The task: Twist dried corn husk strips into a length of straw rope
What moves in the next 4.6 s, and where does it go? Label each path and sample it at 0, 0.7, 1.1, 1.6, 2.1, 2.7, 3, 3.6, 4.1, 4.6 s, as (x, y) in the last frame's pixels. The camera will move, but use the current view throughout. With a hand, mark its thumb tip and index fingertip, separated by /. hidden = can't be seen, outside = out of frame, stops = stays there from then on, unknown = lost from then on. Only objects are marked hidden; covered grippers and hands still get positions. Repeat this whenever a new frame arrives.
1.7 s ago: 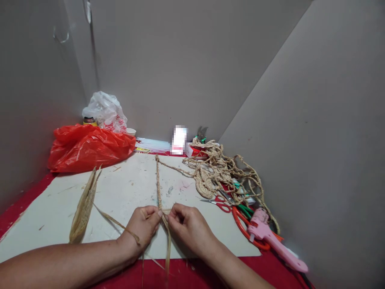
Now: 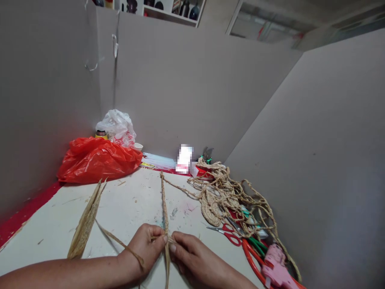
left hand: (173, 237)/(170, 250) (174, 238)/(168, 252) (175, 233)/(168, 246) (172, 229)/(163, 239) (170, 238)/(164, 230) (167, 234)/(166, 234) (163, 241)/(168, 238) (165, 238)/(171, 231) (167, 242)/(165, 251) (167, 243)/(167, 254)
right hand: (169, 242)/(174, 255) (165, 245)/(163, 256) (169, 251)/(165, 253) (168, 247)/(172, 263) (164, 233)/(167, 252) (167, 237)/(169, 250) (165, 237)/(167, 251) (167, 239)/(169, 252) (168, 241)/(171, 256) (167, 243)/(169, 259)

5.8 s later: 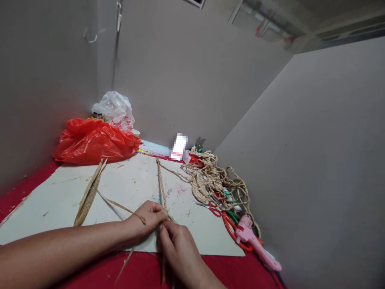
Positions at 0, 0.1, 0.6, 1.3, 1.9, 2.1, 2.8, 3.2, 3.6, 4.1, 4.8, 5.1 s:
braided corn husk rope: (162, 195) (162, 196) (164, 195) (160, 200) (163, 199) (162, 198) (163, 200) (161, 202) (155, 185) (157, 180) (147, 181) (147, 182)
left hand: (168, 215)/(164, 223) (170, 217)/(164, 221) (172, 216)/(165, 223) (154, 241)/(160, 235) (167, 216)/(167, 225) (165, 219)/(167, 230) (167, 219)/(162, 229) (166, 222)/(160, 226) (163, 214)/(157, 218) (161, 196)/(154, 205) (146, 172)/(146, 178) (148, 170)/(148, 180)
right hand: (157, 226)/(159, 242) (160, 236)/(164, 252) (165, 210)/(168, 227) (162, 217)/(172, 237) (169, 215)/(169, 226) (166, 218)/(167, 230) (167, 228)/(168, 246) (171, 216)/(175, 231) (159, 161)/(160, 165) (163, 152)/(162, 152) (155, 187)/(155, 183) (155, 190)/(153, 190)

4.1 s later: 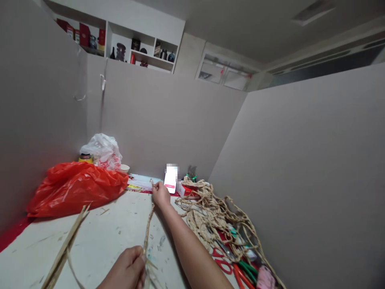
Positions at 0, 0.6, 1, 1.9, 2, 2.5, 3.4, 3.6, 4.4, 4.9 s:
braided corn husk rope: (149, 225) (133, 231) (132, 234) (133, 238) (134, 238) (141, 234) (157, 211) (155, 229) (149, 226) (146, 226)
left hand: (151, 252)/(143, 267) (131, 220)/(131, 227) (132, 218)/(134, 231) (135, 229)/(131, 242) (135, 230)/(130, 243) (135, 236)/(130, 251) (136, 224)/(141, 230) (140, 228)/(145, 236) (150, 239)/(153, 247) (142, 252)/(147, 252)
right hand: (155, 188)/(155, 188) (142, 239)/(142, 232) (142, 244)/(139, 244) (140, 246)/(137, 255) (141, 245)/(138, 254) (156, 222)/(151, 220) unknown

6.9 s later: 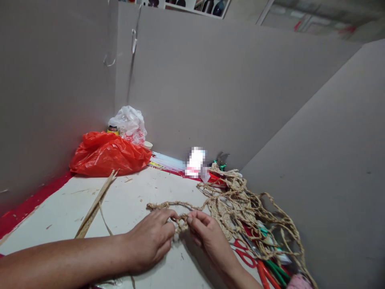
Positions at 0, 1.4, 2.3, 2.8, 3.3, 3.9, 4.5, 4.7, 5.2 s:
braided corn husk rope: (177, 215) (171, 188) (170, 186) (172, 184) (170, 183) stops
left hand: (169, 241)/(175, 242) (174, 187)/(177, 191) (169, 186)/(174, 189) (169, 187)/(174, 194) (170, 187)/(174, 191) (174, 188)/(173, 194) (174, 190)/(169, 192) (169, 188)/(166, 193) (166, 188)/(163, 190)
right hand: (186, 216)/(190, 224) (174, 171)/(173, 173) (176, 206)/(177, 213) (225, 203)/(223, 208) (175, 186)/(171, 188) (169, 191)/(169, 194) (169, 190)/(171, 192) (169, 189)/(174, 192) (169, 188)/(168, 191)

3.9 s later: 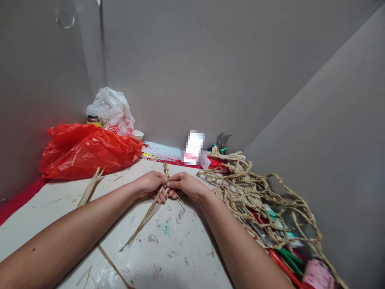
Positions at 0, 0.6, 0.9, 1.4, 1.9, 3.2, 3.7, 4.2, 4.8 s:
left hand: (170, 182)/(169, 189) (171, 184)/(165, 187) (164, 183)/(161, 189) (161, 183)/(158, 186) (167, 202)/(164, 204) (167, 185)/(164, 188) (169, 185)/(166, 186) (170, 185)/(166, 188) (165, 191)/(162, 194)
right hand: (165, 186)/(165, 189) (165, 185)/(167, 187) (165, 184)/(170, 187) (164, 183)/(164, 186) (164, 183)/(170, 184) (173, 186)/(173, 193) (160, 201)/(168, 211) (163, 180)/(166, 192) (165, 183)/(171, 188)

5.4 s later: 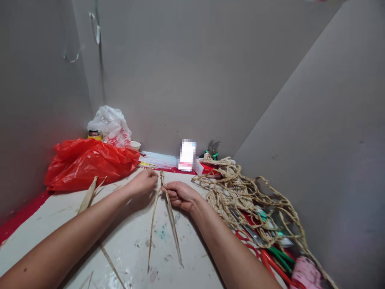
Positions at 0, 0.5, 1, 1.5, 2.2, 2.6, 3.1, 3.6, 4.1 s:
bundle of dried corn husk strips: (88, 197) (88, 197) (88, 197) (88, 197) (88, 197) (88, 197) (88, 197) (74, 229) (67, 203)
left hand: (162, 182)/(161, 185) (162, 191)/(161, 197) (163, 192)/(161, 197) (165, 193)/(158, 194) (163, 193)/(162, 197) (162, 196)/(160, 200) (163, 187)/(156, 195) (106, 184)/(102, 183) (87, 181)/(88, 182)
right hand: (164, 189)/(165, 191) (166, 194)/(165, 200) (170, 193)/(169, 198) (162, 205)/(166, 212) (163, 189)/(167, 196) (161, 190)/(167, 195) (164, 191)/(166, 193) (163, 193)/(166, 196) (162, 193)/(166, 197)

